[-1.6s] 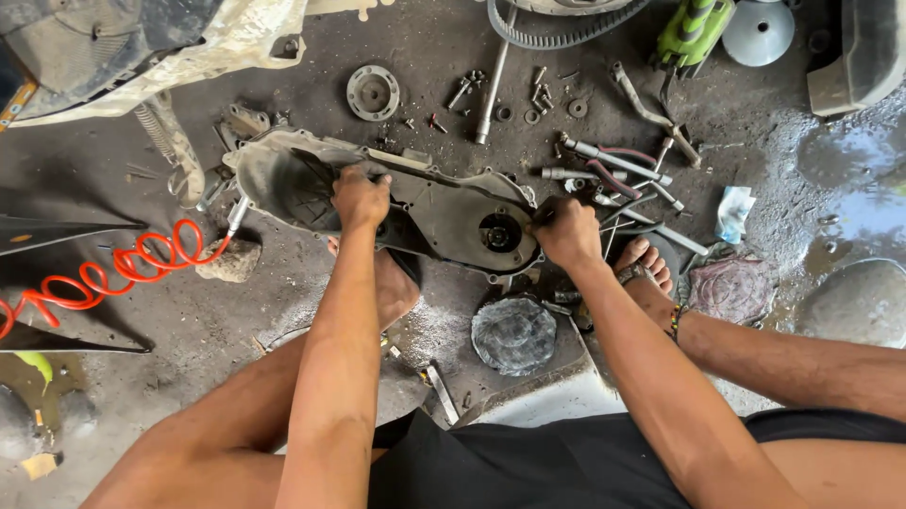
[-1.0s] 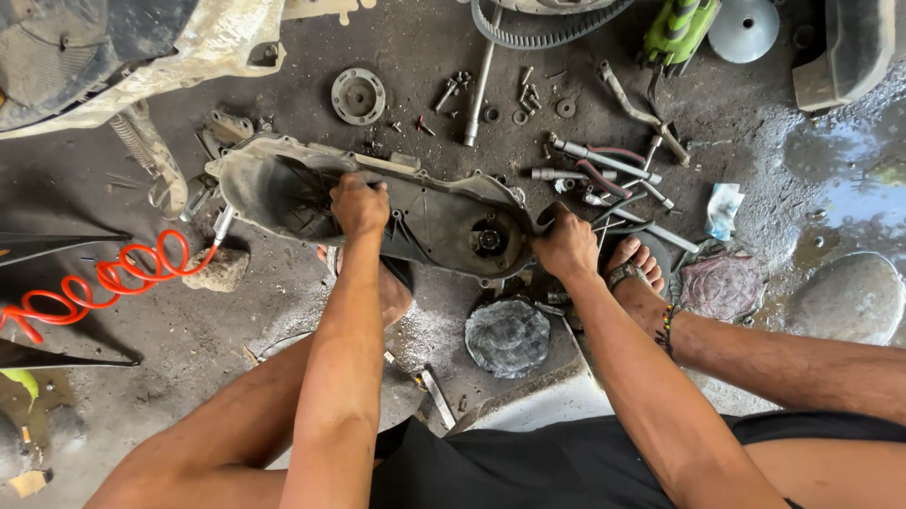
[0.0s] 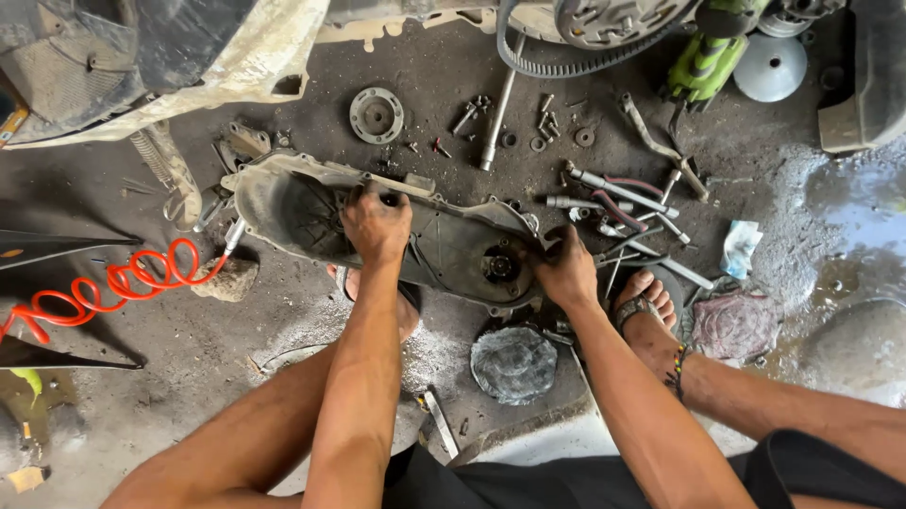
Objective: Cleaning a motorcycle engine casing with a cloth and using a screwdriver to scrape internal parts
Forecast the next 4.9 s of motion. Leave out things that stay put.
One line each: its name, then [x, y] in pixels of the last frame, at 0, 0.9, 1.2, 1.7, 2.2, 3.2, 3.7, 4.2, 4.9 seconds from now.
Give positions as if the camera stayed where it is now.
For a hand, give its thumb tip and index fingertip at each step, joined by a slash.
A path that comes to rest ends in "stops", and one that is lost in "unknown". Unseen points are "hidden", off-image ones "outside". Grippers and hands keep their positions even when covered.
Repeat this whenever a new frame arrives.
grey metal engine casing: [389, 233] [411, 261] [423, 259] stops
bunch of small screws: [473, 109] [473, 109] [473, 109] [473, 109] [479, 120] [499, 152] hidden hidden hidden
left hand: [400, 206]/[384, 195] [365, 227]/[359, 208] [382, 235]/[375, 215] [470, 121]/[463, 82] [478, 121]/[492, 85] [506, 129]/[505, 123] [563, 220]/[560, 206] [547, 247]/[544, 229] [519, 255]/[519, 247]
right hand: [532, 248]/[555, 240] [556, 245]/[556, 236] [577, 233]/[572, 226] [572, 233]/[570, 226] [581, 195]/[582, 196] [553, 164]/[554, 154] [568, 235]/[574, 224] [546, 252]/[551, 242] [548, 297]/[533, 276]

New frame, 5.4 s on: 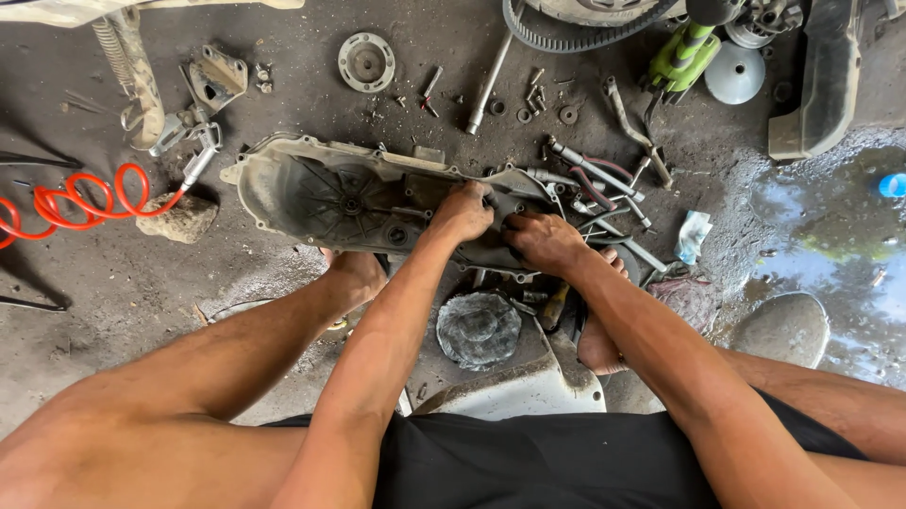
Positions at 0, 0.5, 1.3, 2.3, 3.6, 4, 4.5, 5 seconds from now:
left hand: [491, 212]/[493, 203] [495, 227]/[494, 220] [494, 229]/[507, 211] [504, 241]/[505, 209] stops
right hand: [521, 252]/[512, 242] [554, 203]/[557, 198] [546, 261]/[544, 248] [538, 268]/[534, 243] [523, 266]/[535, 256] [523, 262]/[535, 256] [529, 199]/[527, 198] [524, 209]/[532, 206]

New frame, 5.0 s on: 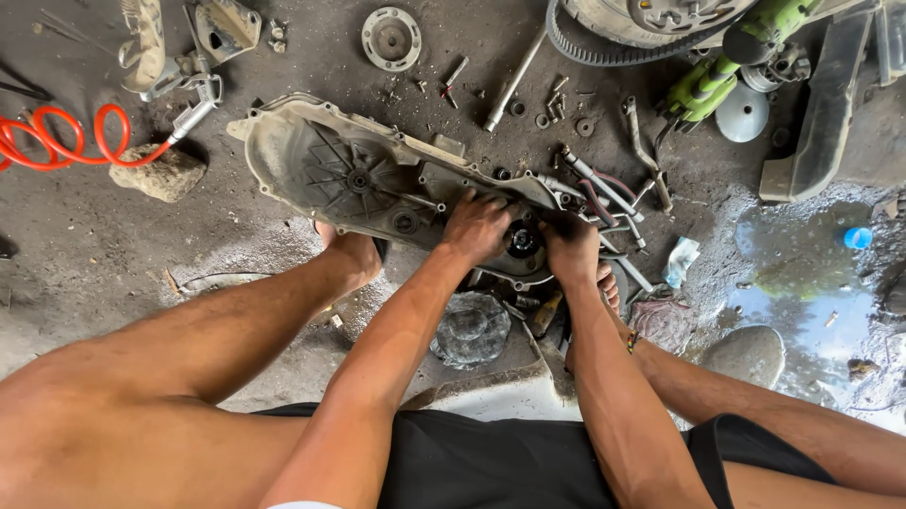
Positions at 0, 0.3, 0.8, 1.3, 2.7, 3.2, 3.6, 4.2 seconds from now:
grey metal engine casing: [405, 191] [402, 189] [402, 191] [401, 192] [404, 187] [417, 206] stops
yellow-handled screwdriver: [545, 311] [545, 311] [545, 311] [545, 311] [545, 311] [545, 311] [547, 323] [621, 221]
left hand: [513, 242]/[508, 219] [505, 241]/[508, 218] [504, 242]/[514, 210] [503, 238]/[515, 210] [501, 239]/[513, 210] [512, 221]/[509, 218] [490, 181]/[488, 172] [490, 171]/[487, 161]
right hand: [539, 216]/[546, 215] [542, 228]/[545, 221] [534, 237]/[546, 220] [536, 235]/[540, 217] [536, 233]/[548, 220] [555, 296]/[605, 272] [555, 301]/[577, 299] [625, 237]/[623, 208]

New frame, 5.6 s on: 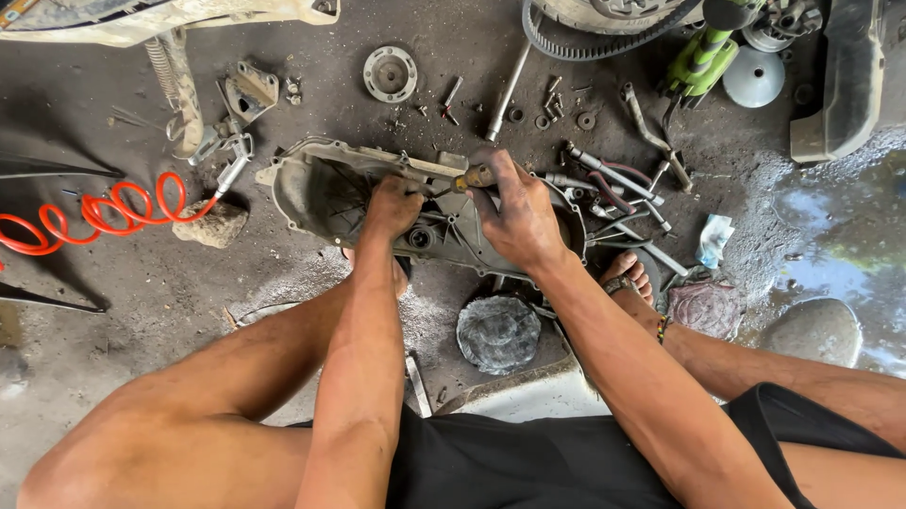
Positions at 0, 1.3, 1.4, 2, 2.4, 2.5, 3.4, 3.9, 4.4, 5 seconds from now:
yellow-handled screwdriver: [467, 180] hidden hidden [465, 168] [509, 169] [512, 167] [502, 166] [511, 166] [524, 166] [524, 168]
left hand: [428, 193]/[423, 185] [432, 206]/[430, 201] [441, 208]/[439, 203] [407, 188]/[404, 175] [433, 174]/[431, 171] stops
right hand: [470, 194]/[469, 162] [444, 205]/[430, 182] [443, 196]/[450, 191] [482, 171]/[502, 157] [537, 171]/[539, 148] [537, 173]/[539, 149] [535, 172]/[533, 145] [543, 169]/[540, 143] [565, 160]/[567, 144] [565, 166]/[565, 147]

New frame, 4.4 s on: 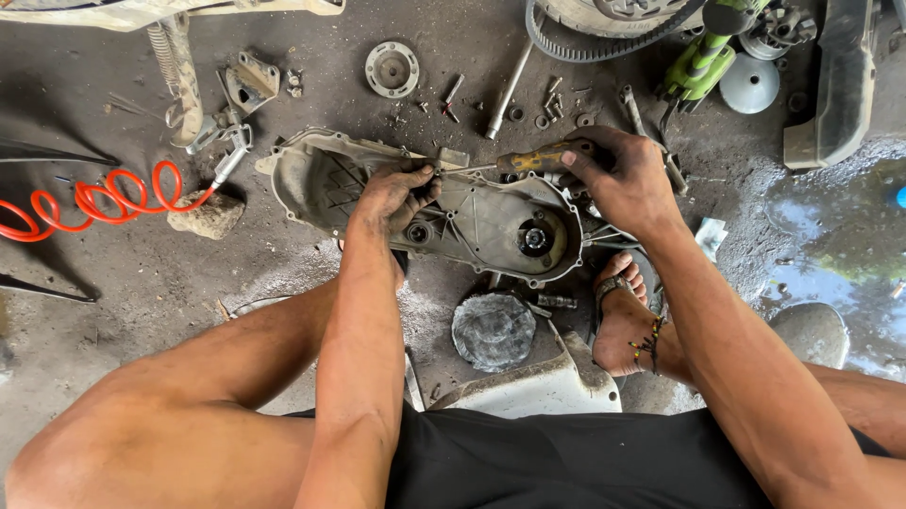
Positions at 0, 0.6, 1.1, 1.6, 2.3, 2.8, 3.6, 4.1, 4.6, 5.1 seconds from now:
yellow-handled screwdriver: [524, 161] [524, 163] [516, 166] [520, 178] [495, 177] [497, 175] [495, 176] [494, 177] [530, 178] [558, 154]
left hand: [433, 169]/[433, 167] [430, 169]/[429, 168] [441, 172]/[437, 175] [467, 193]/[464, 185] [456, 194]/[456, 190] [467, 200]/[460, 192] [481, 197]/[468, 194] [477, 197]/[464, 195] [461, 189]/[457, 184] [455, 165]/[450, 158]
right hand: [565, 156]/[566, 141] [564, 162]/[565, 144] [550, 173]/[547, 145] [545, 187]/[540, 160] [519, 192]/[510, 168] [518, 190]/[509, 160] [514, 177]/[522, 174] [506, 186]/[511, 146] [557, 179]/[559, 162] [598, 162]/[601, 138]

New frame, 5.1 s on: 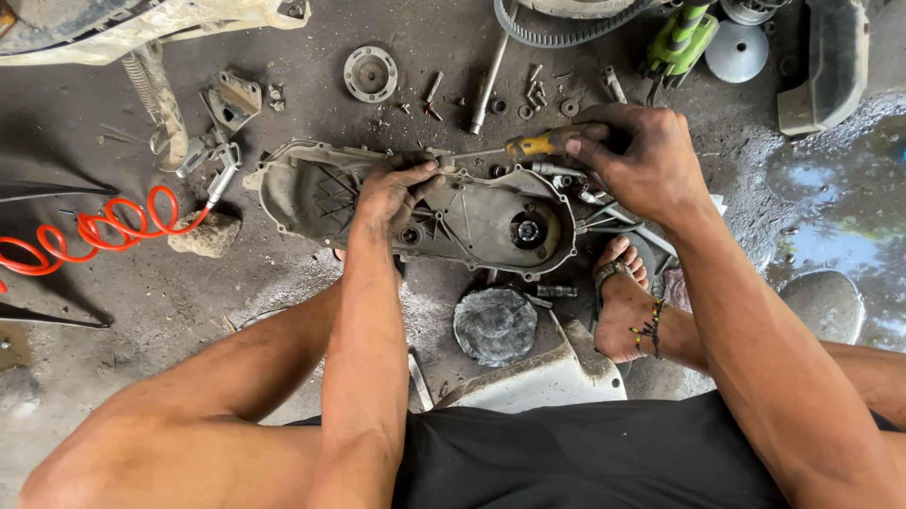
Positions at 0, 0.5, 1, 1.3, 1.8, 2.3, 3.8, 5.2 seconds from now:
yellow-handled screwdriver: [529, 146] [519, 151] [522, 183] [507, 226] [489, 240] [487, 250] [483, 254] [540, 177]
left hand: [435, 164]/[430, 158] [425, 163]/[428, 157] [473, 213]/[474, 202] [473, 254]/[478, 242] [474, 246]/[477, 238] [468, 258]/[474, 243] [470, 93]/[475, 95] [447, 169]/[451, 157]
right hand: [570, 150]/[571, 125] [556, 154]/[555, 124] [552, 180]/[543, 149] [528, 229]/[519, 202] [510, 249]/[500, 224] [480, 259]/[520, 255] [470, 278]/[539, 292] [593, 195]/[571, 169]

